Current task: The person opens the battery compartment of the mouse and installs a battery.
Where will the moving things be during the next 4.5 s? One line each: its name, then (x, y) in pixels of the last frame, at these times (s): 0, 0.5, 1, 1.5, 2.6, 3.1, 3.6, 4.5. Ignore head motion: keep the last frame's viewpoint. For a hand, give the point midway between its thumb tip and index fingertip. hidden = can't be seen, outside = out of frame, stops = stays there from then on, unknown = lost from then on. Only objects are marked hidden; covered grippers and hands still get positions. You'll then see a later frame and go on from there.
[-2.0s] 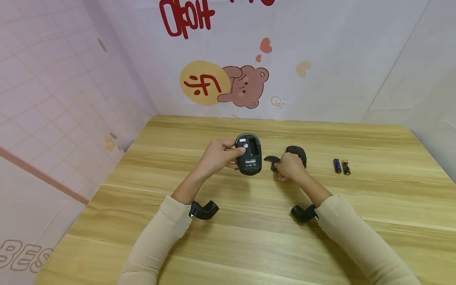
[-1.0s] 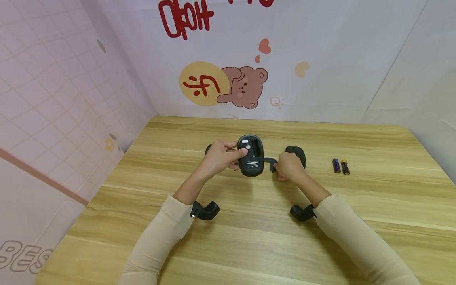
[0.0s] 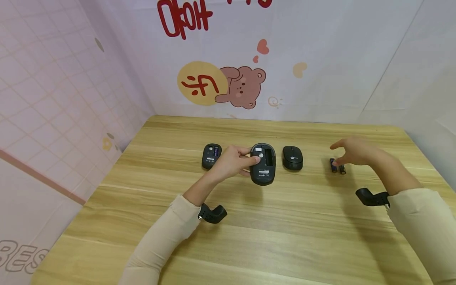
blue AA battery: (333, 165) (333, 164) (332, 161) (325, 154) (299, 152) (294, 150) (282, 149) (270, 157)
right hand: (332, 157) (333, 165) (332, 161) (325, 155) (300, 152) (293, 147) (283, 145) (271, 153)

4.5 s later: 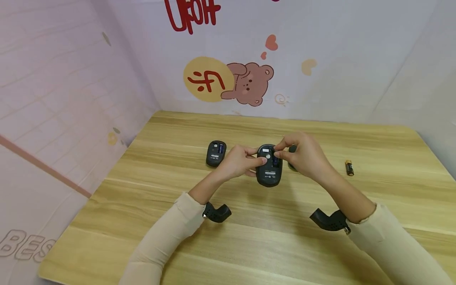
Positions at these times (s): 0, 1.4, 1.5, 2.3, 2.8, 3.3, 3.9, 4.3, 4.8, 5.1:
black wireless mouse: (269, 165) (272, 166) (272, 166) (271, 165) (271, 162) (260, 155) (255, 159) stops
blue AA battery: (276, 158) (276, 158) (276, 158) (276, 158) (276, 155) (264, 150) (260, 152) stops
left hand: (267, 156) (267, 155) (267, 155) (268, 155) (267, 151) (256, 146) (253, 150) (252, 150) (258, 139) (283, 143)
right hand: (277, 153) (278, 153) (279, 153) (278, 153) (282, 147) (294, 146) (297, 147) (298, 146) (307, 152) (303, 156)

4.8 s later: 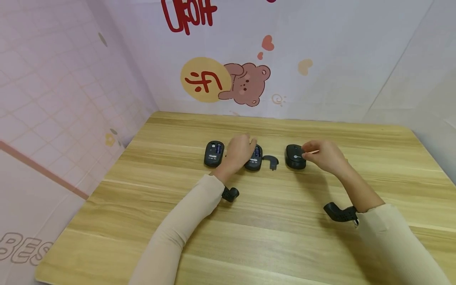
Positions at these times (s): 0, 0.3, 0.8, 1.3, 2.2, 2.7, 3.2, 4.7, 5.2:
black wireless mouse: (295, 157) (296, 157) (294, 157) (295, 159) (299, 150) (296, 152) (289, 157) (274, 156) (276, 155)
black curved battery cover: hidden hidden hidden hidden (300, 140) (297, 140) (288, 143) (283, 140) (284, 139)
left hand: (255, 139) (280, 143) (298, 158) (295, 160) (295, 148) (292, 145) (283, 144) (275, 144) (275, 146)
right hand: (303, 152) (300, 155) (300, 158) (301, 160) (302, 142) (298, 143) (290, 149) (283, 148) (284, 148)

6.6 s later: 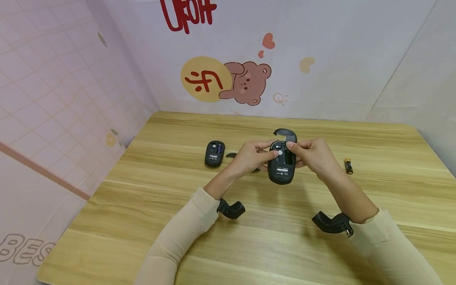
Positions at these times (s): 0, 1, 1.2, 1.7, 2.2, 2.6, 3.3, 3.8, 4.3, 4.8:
black wireless mouse: (281, 162) (282, 165) (282, 165) (276, 159) (271, 151) (271, 153) (272, 153) (273, 153) stops
black curved battery cover: (289, 135) (288, 131) (298, 126) (323, 129) (320, 150) (316, 161) stops
left hand: (280, 147) (280, 150) (280, 150) (274, 144) (267, 137) (268, 138) (271, 139) stops
right hand: (289, 147) (292, 142) (299, 137) (324, 137) (323, 158) (323, 167) (324, 173) (324, 173) (323, 172) (346, 152)

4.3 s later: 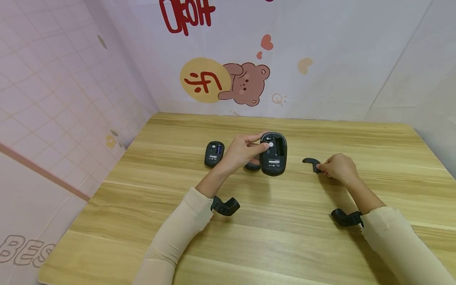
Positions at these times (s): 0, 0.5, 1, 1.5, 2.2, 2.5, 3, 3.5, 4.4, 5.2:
black and orange AA battery: (347, 166) (347, 166) (347, 166) (346, 164) (347, 163) (344, 160) (336, 148) (320, 146) (302, 146) (291, 142)
right hand: (322, 172) (344, 151) (351, 161) (346, 163) (349, 163) (345, 159) (337, 149) (323, 147) (304, 146) (296, 140)

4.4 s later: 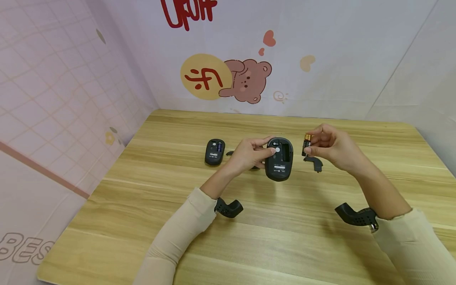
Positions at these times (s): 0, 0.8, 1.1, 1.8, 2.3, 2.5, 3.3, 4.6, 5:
black and orange AA battery: (306, 145) (296, 141) (292, 139) (288, 145) (288, 149) stops
right hand: (307, 145) (299, 139) (296, 137) (290, 139) (288, 143) (288, 144) stops

